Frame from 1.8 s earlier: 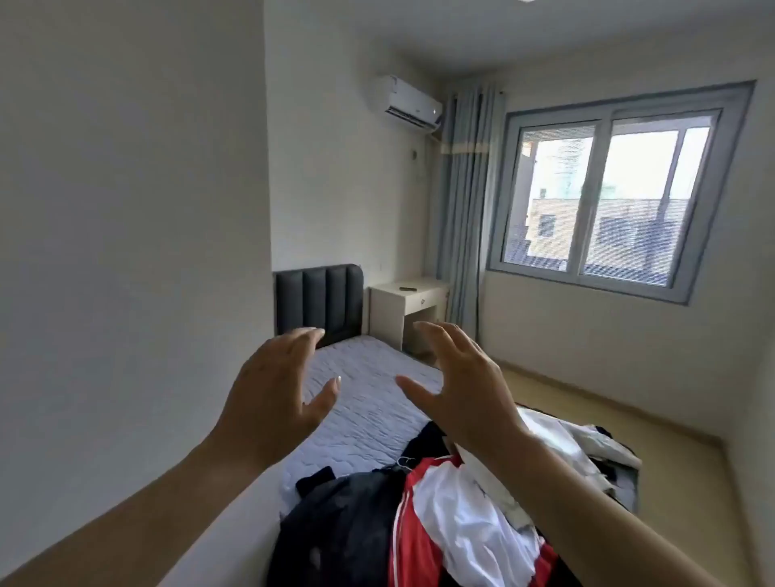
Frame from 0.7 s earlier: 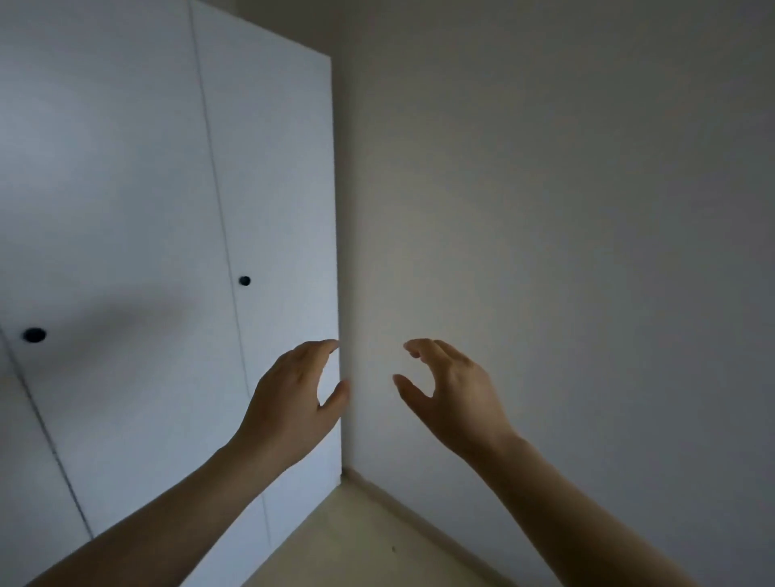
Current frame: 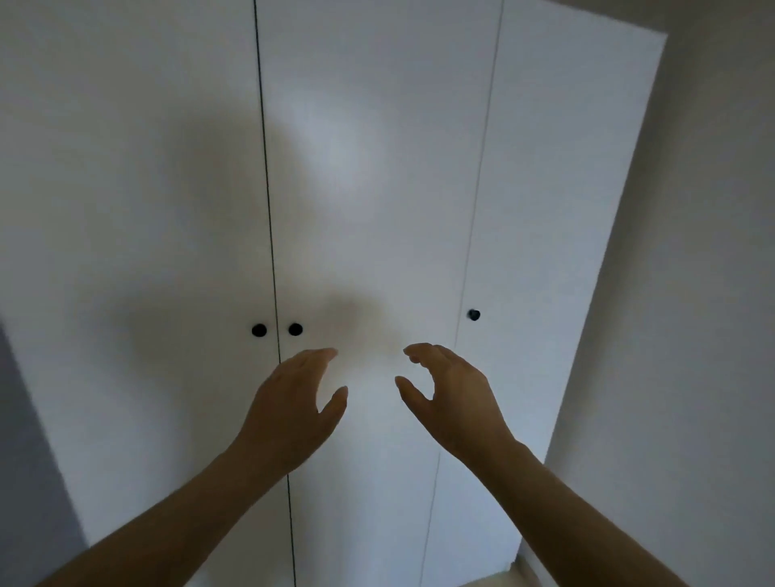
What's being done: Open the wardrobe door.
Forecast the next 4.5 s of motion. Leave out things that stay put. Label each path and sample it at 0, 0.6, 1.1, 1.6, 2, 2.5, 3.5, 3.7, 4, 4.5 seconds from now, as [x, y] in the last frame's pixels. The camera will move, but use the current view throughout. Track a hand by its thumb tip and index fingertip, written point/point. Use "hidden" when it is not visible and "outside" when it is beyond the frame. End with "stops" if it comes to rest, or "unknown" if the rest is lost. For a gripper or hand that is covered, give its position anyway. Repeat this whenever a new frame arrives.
white wardrobe door with right-side hinges: [369, 297] [369, 297] [369, 297] [374, 310] [374, 315] [394, 326] [524, 346] [514, 340] stops
left hand: [343, 385]/[334, 345] [252, 353]/[243, 326] [248, 346]/[243, 316] [268, 326]/[276, 308] [283, 331]/[294, 322] [299, 367]/[313, 350] [422, 436]/[431, 418] [415, 438]/[419, 419] [333, 419]/[330, 401] [257, 354]/[251, 328]
right hand: [398, 377]/[404, 349] [296, 339]/[299, 324] [286, 339]/[288, 326] [298, 364]/[298, 347] [281, 392]/[317, 361] [321, 414]/[359, 384] [593, 473]/[606, 462] [556, 479]/[565, 464] [446, 431]/[446, 417] [336, 372]/[334, 362]

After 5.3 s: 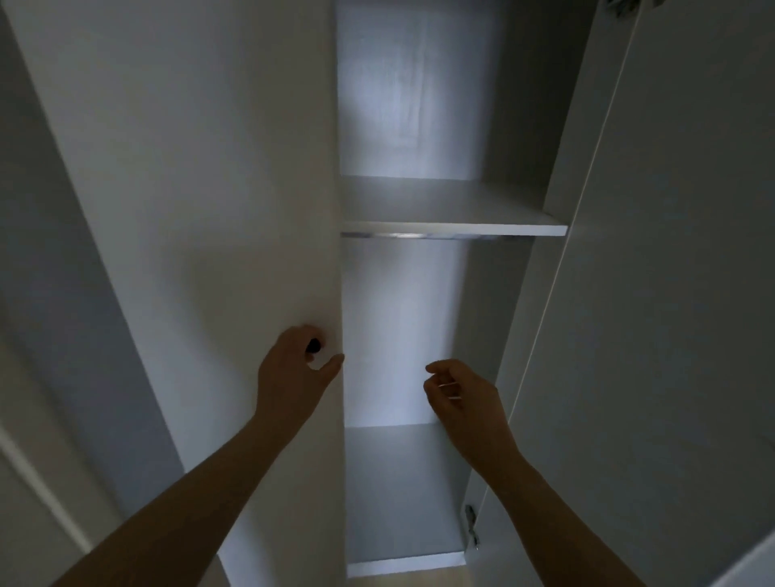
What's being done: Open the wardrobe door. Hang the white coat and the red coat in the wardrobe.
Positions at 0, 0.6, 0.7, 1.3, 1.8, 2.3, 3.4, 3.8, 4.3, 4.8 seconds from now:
white wardrobe door with left-side hinges: [224, 290] [110, 337] [70, 354] outside outside outside hidden hidden hidden hidden
left hand: [340, 358]/[322, 345] [196, 476]/[177, 450] [141, 511]/[117, 456] outside outside outside unknown
right hand: [429, 383]/[424, 372] [169, 338]/[160, 357] [121, 354]/[101, 355] outside outside outside unknown

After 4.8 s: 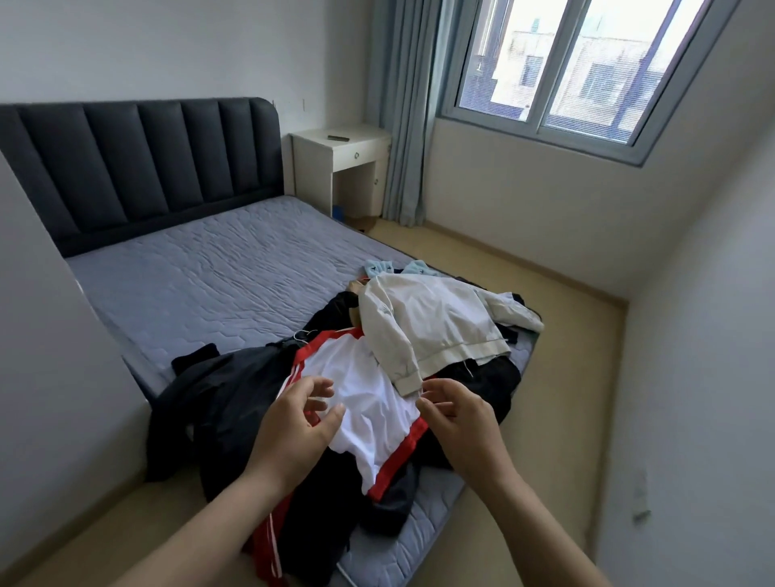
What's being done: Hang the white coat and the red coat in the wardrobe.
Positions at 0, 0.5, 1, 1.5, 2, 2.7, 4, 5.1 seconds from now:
white RUNNER coat on a pink hanger: [430, 321] [430, 321] [430, 321] [430, 321] [430, 321] [436, 315] [442, 323] [443, 347]
left hand: [341, 406]/[336, 384] [441, 327]/[437, 315] [468, 296]/[463, 289] [430, 303]/[424, 297] [395, 326]/[390, 323] [383, 341]/[379, 348] [407, 359]/[404, 361] [392, 318]/[372, 322]
right hand: [417, 400]/[420, 386] [497, 316]/[495, 308] [514, 290]/[509, 287] [467, 291]/[464, 291] [417, 315]/[417, 314] [411, 332]/[418, 332] [413, 334]/[416, 333] [412, 310]/[413, 308]

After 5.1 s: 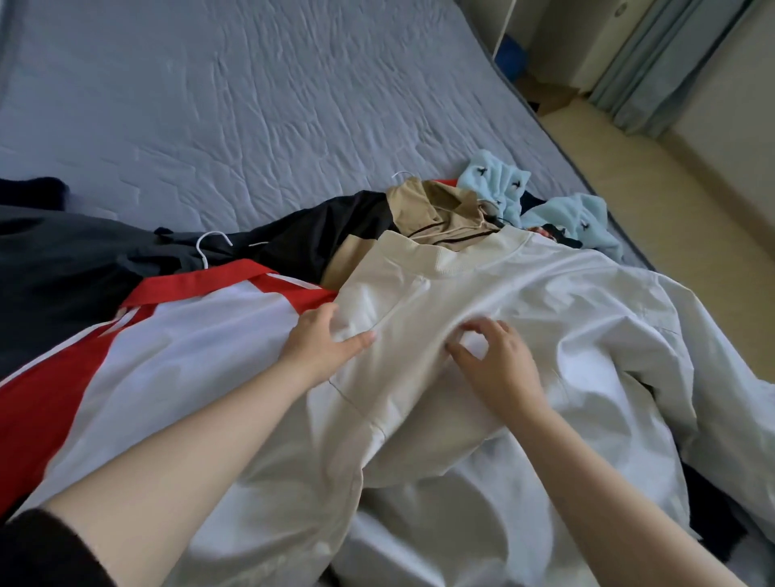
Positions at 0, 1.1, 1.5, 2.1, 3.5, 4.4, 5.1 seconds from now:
white RUNNER coat on a pink hanger: [509, 430] [483, 378] [503, 403] [517, 452] [569, 489] [541, 526] outside
left hand: [375, 331]/[338, 305] [420, 241]/[404, 251] [453, 274]/[459, 282] [467, 363]/[456, 369] [558, 326]/[560, 335] [594, 364]/[584, 382] outside
right hand: [450, 341]/[461, 331] [484, 270]/[472, 286] [525, 283]/[545, 294] [505, 291]/[531, 322] [631, 384]/[629, 391] [653, 431]/[673, 408] unknown

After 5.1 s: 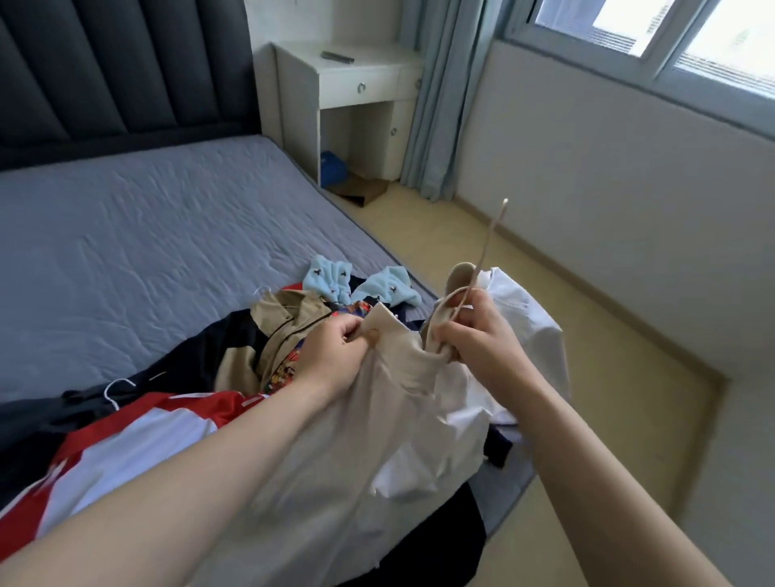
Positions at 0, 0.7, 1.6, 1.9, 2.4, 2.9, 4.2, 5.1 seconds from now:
white RUNNER coat on a pink hanger: [387, 454] outside hidden hidden hidden hidden outside outside
left hand: [375, 330]/[373, 339] [219, 418]/[209, 437] unknown
right hand: [438, 334]/[442, 311] [442, 394]/[381, 298] unknown

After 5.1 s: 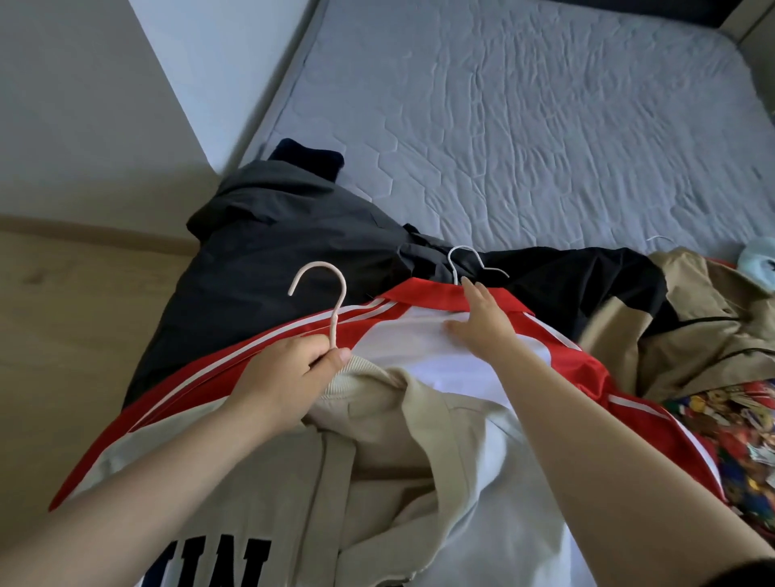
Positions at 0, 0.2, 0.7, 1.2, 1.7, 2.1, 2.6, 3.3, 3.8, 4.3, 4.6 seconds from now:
white RUNNER coat on a pink hanger: [345, 520] [346, 510] [334, 581] hidden hidden hidden hidden hidden hidden hidden hidden
red and white coat on a white hanger: [466, 375] [465, 373] [524, 415] [555, 401] hidden hidden hidden hidden hidden hidden hidden
left hand: [347, 346]/[313, 378] [348, 344]/[316, 375] [335, 322]/[291, 367] unknown
right hand: [446, 322]/[468, 277] [441, 326]/[467, 306] [487, 310]/[490, 303] unknown

